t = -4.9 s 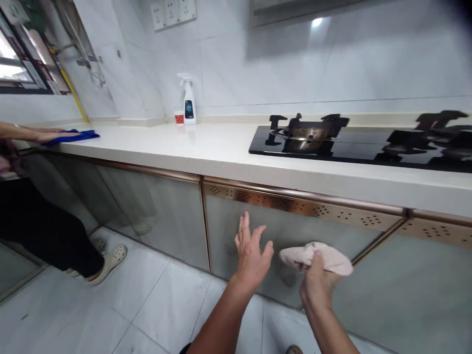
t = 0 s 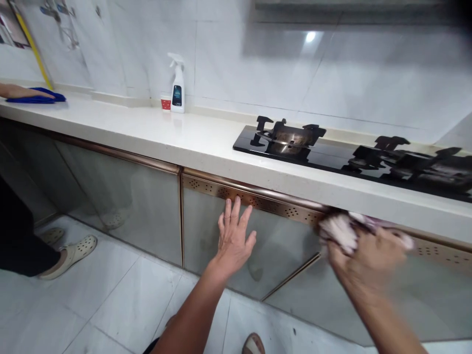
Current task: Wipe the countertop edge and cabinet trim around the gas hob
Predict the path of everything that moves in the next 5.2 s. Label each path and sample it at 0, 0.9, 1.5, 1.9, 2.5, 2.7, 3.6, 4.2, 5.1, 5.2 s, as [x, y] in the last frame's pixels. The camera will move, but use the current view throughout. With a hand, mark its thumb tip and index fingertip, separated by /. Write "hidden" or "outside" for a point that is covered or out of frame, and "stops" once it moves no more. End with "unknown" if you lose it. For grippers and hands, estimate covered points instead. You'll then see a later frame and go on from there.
pale pink and purple cloth: [358, 231] [216, 196] [385, 245] [378, 234] [363, 209] [330, 199] [284, 202] [260, 203] [385, 243] [410, 251]
left hand: [249, 232]/[252, 207] [218, 217]/[200, 201] [247, 232]/[255, 215] [249, 231]/[256, 214] [244, 223]/[246, 200] [245, 223]/[248, 201] [250, 228]/[254, 207] [240, 221]/[238, 195] [253, 231]/[257, 207] [253, 230]/[256, 206]
right hand: [330, 235]/[352, 221] [209, 205]/[207, 190] [356, 249]/[379, 235] unknown

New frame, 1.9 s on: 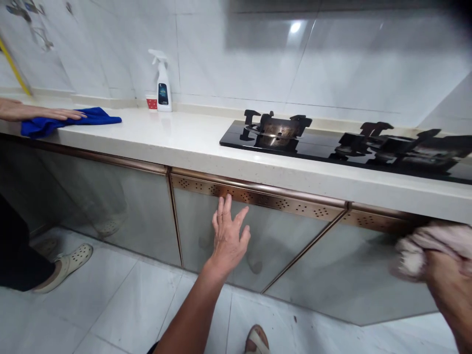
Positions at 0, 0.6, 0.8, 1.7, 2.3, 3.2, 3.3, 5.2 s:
pale pink and purple cloth: [367, 219] [350, 196] [317, 189] [274, 195] [251, 198] [373, 227] [397, 233] hidden
left hand: [243, 227]/[248, 210] [237, 220]/[237, 196] [237, 220]/[239, 197] [243, 224]/[245, 202] [232, 218]/[228, 191] [246, 226]/[248, 202] [246, 226]/[247, 201] unknown

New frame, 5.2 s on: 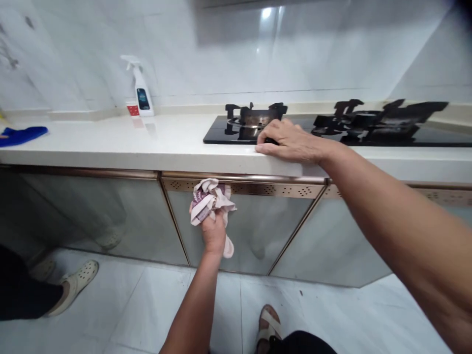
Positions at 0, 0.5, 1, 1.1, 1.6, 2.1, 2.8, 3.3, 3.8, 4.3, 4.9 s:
pale pink and purple cloth: hidden [174, 193] [282, 197] [264, 161] [233, 143] [244, 157] [249, 153] [190, 153] [155, 146] [249, 149] [207, 151]
right hand: [256, 146]/[259, 149] [253, 145]/[256, 148] [256, 143]/[254, 147] [255, 140]/[253, 146] [264, 116]/[256, 123] unknown

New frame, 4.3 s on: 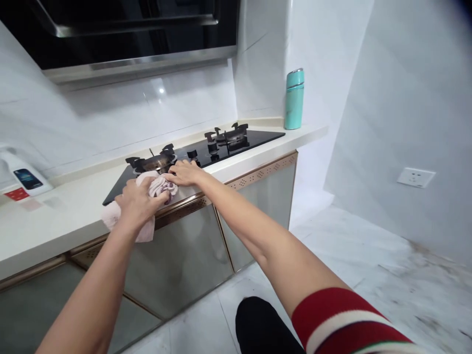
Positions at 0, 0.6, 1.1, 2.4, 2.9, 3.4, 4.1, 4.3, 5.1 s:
pale pink and purple cloth: [144, 202] [110, 218] [83, 233] [50, 246] [156, 199] [172, 199] [172, 202] [213, 178] [172, 198]
left hand: [164, 191]/[153, 179] [115, 211]/[114, 198] [92, 221]/[84, 208] [48, 248]/[38, 232] [169, 204]/[160, 187] [166, 185]/[156, 170] [154, 187]/[153, 189] [157, 189]/[153, 189] [143, 178]/[150, 186]
right hand: [160, 175]/[169, 176] [157, 179]/[166, 180] [159, 177]/[168, 182] [164, 172]/[172, 183] [166, 170]/[168, 175] [169, 167]/[169, 167] [158, 188]/[167, 185] [201, 163]/[205, 163] [141, 197]/[152, 185]

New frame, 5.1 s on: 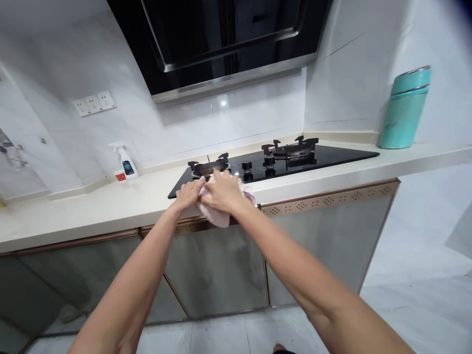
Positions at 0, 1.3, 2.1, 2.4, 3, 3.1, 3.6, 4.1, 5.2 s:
pale pink and purple cloth: [223, 203] [221, 200] [305, 182] [267, 189] [224, 195] [240, 193] [261, 188] [219, 198] [215, 200]
left hand: [202, 179]/[205, 187] [207, 182]/[205, 188] [212, 186]/[208, 189] [213, 186]/[207, 187] [207, 184]/[203, 183] [208, 184]/[204, 183] [211, 184]/[206, 182] [209, 185]/[201, 182] [206, 182]/[199, 181]
right hand: [198, 196]/[207, 187] [212, 210]/[209, 191] [296, 184]/[304, 162] [253, 183]/[260, 167] [220, 195]/[218, 178] [239, 189]/[237, 173] [250, 179]/[257, 166] [211, 190]/[209, 176] [203, 193]/[205, 179]

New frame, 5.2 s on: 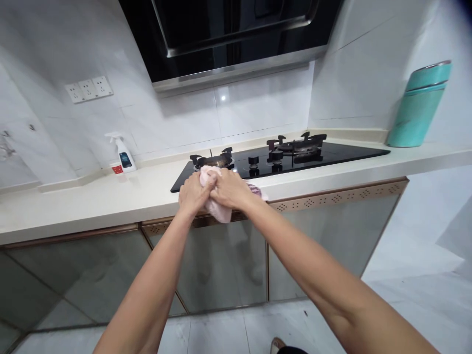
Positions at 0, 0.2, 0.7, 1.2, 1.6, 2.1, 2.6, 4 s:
pale pink and purple cloth: [221, 195] [217, 196] [225, 194] [203, 198] [155, 207] [193, 201] [234, 194] [233, 196]
left hand: [213, 175]/[204, 175] [210, 174]/[199, 164] [239, 186]/[217, 174] [207, 197]/[199, 181] [155, 197]/[150, 187] [204, 198]/[191, 183] [241, 202]/[232, 180] [240, 208]/[233, 186]
right hand: [209, 187]/[211, 172] [202, 189]/[205, 170] [248, 171]/[246, 169] [242, 180]/[243, 174] [241, 183]/[242, 176] [241, 173]/[240, 177] [244, 173]/[245, 177] [245, 174]/[244, 176]

